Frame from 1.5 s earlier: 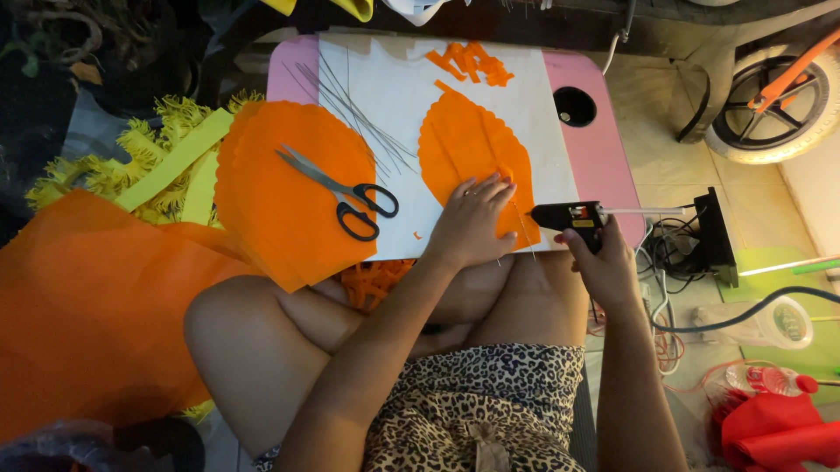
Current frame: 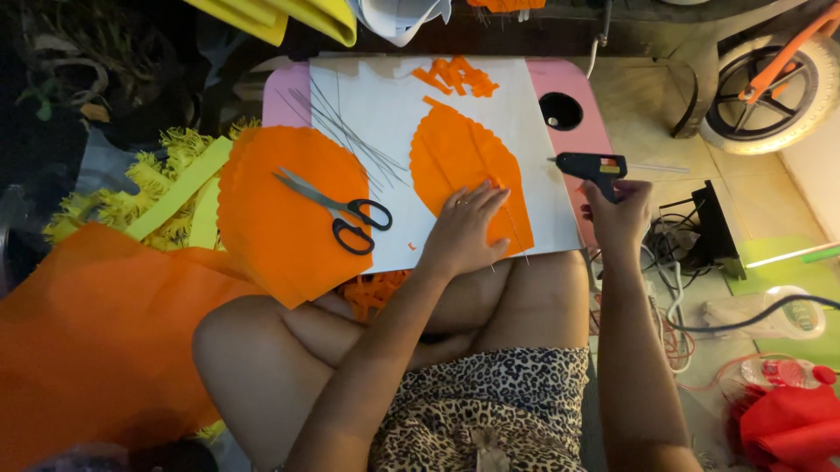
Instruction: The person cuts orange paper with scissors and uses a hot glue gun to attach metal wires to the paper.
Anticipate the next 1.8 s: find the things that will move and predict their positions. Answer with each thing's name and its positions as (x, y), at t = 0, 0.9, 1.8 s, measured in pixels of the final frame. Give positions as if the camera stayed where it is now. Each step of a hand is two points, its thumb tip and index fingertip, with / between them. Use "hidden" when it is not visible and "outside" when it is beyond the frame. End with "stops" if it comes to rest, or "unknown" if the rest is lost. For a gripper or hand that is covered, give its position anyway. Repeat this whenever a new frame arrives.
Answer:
black hot glue gun: (595, 169) (572, 171) (572, 171)
right hand: (580, 183)/(617, 187) (531, 194)/(537, 186) (533, 246)/(531, 231)

